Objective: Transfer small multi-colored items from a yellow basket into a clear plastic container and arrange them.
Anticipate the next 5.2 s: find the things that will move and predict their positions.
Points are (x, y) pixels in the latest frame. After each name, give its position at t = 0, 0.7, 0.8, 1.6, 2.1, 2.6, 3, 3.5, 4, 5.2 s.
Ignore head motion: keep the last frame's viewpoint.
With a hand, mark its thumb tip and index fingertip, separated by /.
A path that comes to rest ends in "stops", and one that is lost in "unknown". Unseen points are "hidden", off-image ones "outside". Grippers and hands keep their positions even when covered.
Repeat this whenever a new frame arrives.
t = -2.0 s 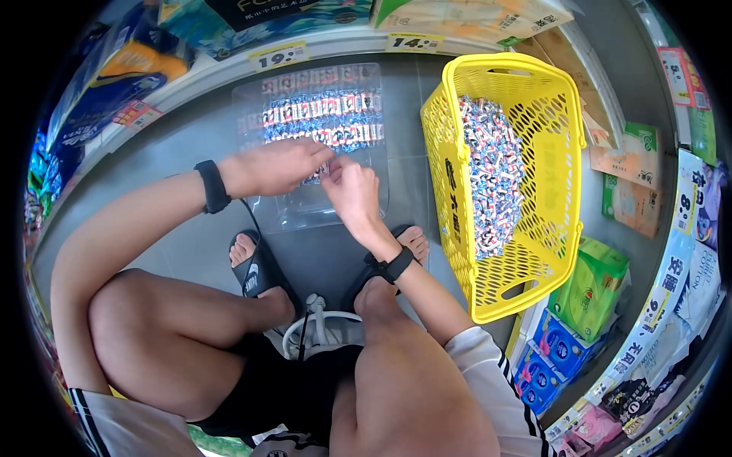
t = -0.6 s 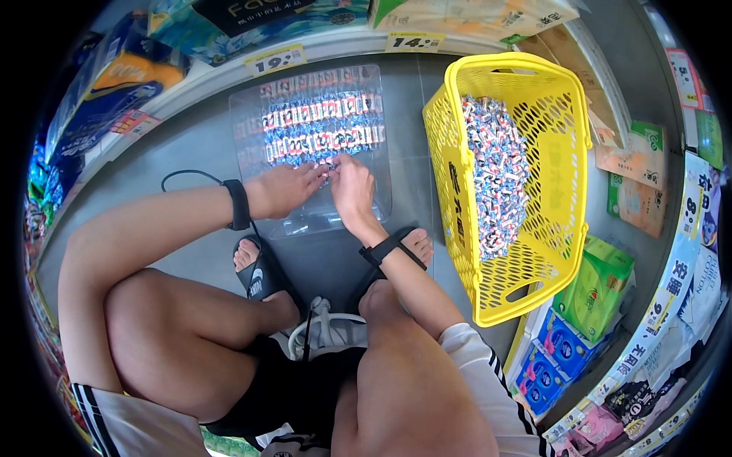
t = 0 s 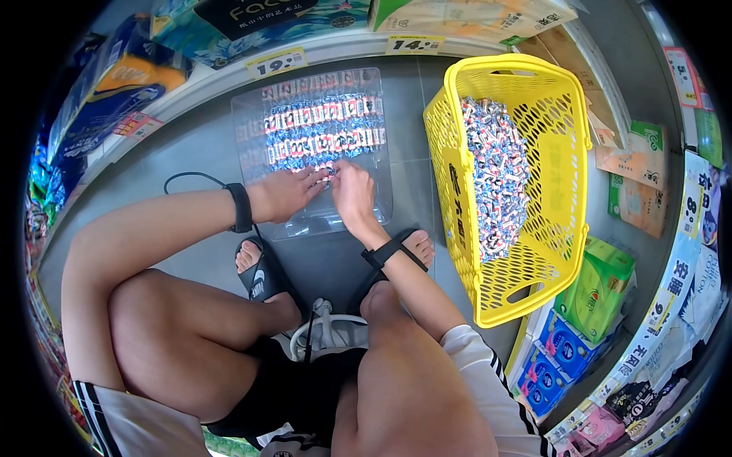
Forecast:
left hand: (288, 202)/(318, 178) (334, 221)/(342, 208) (349, 229)/(357, 215) (498, 244)/(511, 231) (508, 225)/(516, 215) (491, 221)/(491, 215) (492, 216)/(491, 211) (493, 211)/(490, 205) (488, 213)/(484, 208) (500, 210)/(499, 204)
right hand: (338, 175)/(338, 165) (369, 189)/(361, 174) (385, 193)/(375, 175) (525, 216)/(522, 204) (525, 213)/(526, 204) (478, 223)/(487, 212) (475, 222)/(482, 217) (471, 216)/(480, 212) (473, 218)/(481, 216) (479, 213)/(482, 210)

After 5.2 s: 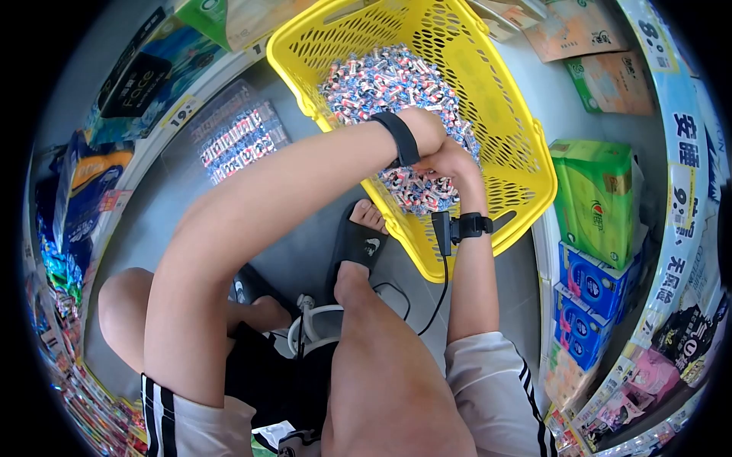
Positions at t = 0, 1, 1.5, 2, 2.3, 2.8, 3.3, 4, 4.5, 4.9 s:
blue and white wrapped candy: hidden hidden hidden hidden hidden (354, 173) (234, 185) (235, 199) (250, 179) (260, 173)
left hand: (422, 146)/(421, 141) (411, 146)/(405, 143) (412, 143)/(407, 140) (415, 145)/(412, 142) (399, 143)/(403, 139) (342, 159)/(360, 143) (235, 189)/(231, 174) (221, 202)/(229, 190) (246, 181)/(248, 172) (245, 193)/(248, 168)
right hand: (403, 158)/(411, 155) (392, 163)/(403, 149) (395, 166)/(403, 148) (417, 158)/(419, 155) (412, 152)/(414, 146) (367, 168)/(367, 160) (259, 191)/(260, 177) (244, 206)/(248, 196) (258, 182)/(262, 176) (267, 177)/(272, 172)

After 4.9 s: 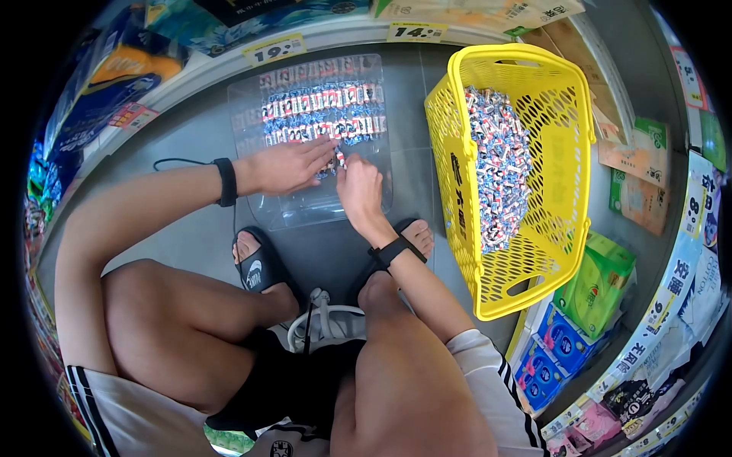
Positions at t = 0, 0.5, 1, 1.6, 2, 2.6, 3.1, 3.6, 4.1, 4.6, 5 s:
blue and white wrapped candy: (341, 160) (338, 162) (335, 159) (335, 161) (336, 163) (352, 174) hidden hidden hidden hidden hidden
left hand: (317, 175)/(330, 148) (314, 192)/(333, 160) (314, 199)/(332, 160) unknown
right hand: (344, 166)/(349, 163) (344, 160)/(347, 159) (342, 157)/(346, 155) (341, 161)/(344, 152) (342, 163)/(344, 155) (440, 198)/(439, 186) (538, 206)/(539, 202) (518, 203)/(520, 196) (482, 201)/(486, 190) (461, 190)/(465, 191) (464, 189)/(468, 189)

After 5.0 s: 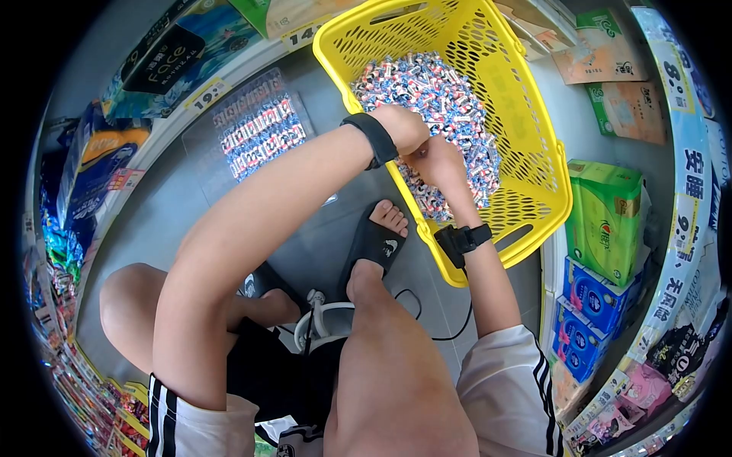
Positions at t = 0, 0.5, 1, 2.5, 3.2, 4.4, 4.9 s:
blue and white wrapped candy: hidden hidden hidden (332, 157) (261, 188) (291, 164) (290, 165)
left hand: (402, 143)/(405, 143) (395, 141)/(400, 144) (402, 142)/(402, 140) (324, 164)/(318, 146) (248, 192)/(253, 177) (262, 200)/(281, 173) (264, 202)/(283, 174)
right hand: (405, 154)/(413, 153) (406, 161)/(414, 158) (421, 154)/(422, 151) (331, 163)/(337, 151) (268, 194)/(269, 183) (292, 162)/(298, 155) (293, 164)/(299, 155)

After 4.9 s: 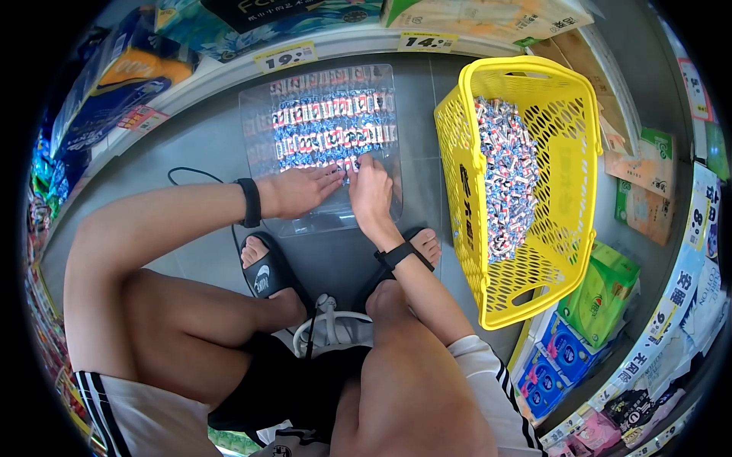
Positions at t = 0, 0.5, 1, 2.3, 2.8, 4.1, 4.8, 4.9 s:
left hand: (308, 198)/(339, 175) (308, 201)/(337, 177) (338, 215)/(345, 184) (466, 249)/(452, 221) (496, 244)/(489, 225) (496, 201)/(497, 194) (506, 200)/(501, 190) (503, 194)/(499, 185)
right hand: (354, 168)/(363, 160) (354, 169)/(362, 163) (358, 172)/(369, 167) (504, 276)/(515, 258) (521, 250)/(531, 232) (501, 219)/(511, 208) (498, 205)/(503, 196) (497, 203)/(502, 193)

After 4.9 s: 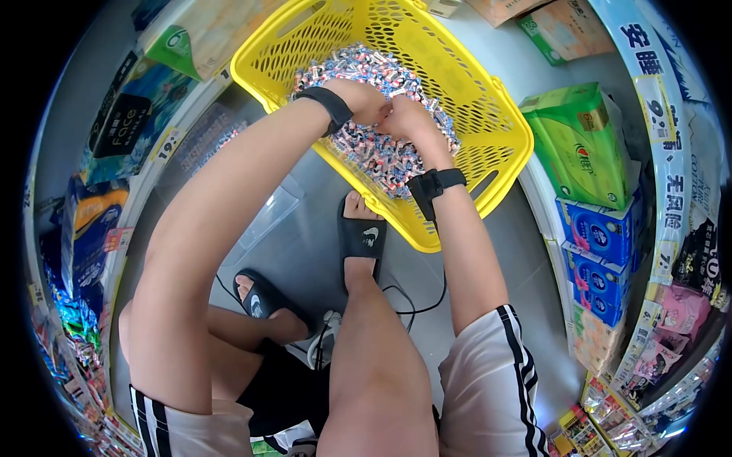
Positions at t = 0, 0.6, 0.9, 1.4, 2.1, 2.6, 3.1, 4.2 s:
blue and white wrapped candy: hidden hidden hidden hidden (409, 94) (373, 97) (256, 155) (246, 186)
left hand: (372, 117)/(368, 113) (366, 102)/(373, 98) (366, 102)/(374, 100) (373, 85)/(382, 68) (385, 110)/(392, 99) (343, 117)/(353, 105) (248, 168)/(243, 151) (227, 208)/(232, 173)
right hand: (379, 129)/(384, 118) (384, 113)/(388, 96) (378, 105)/(383, 96) (391, 93)/(393, 92) (414, 96)/(406, 90) (381, 99)/(382, 95) (257, 154)/(261, 141) (257, 187)/(257, 188)

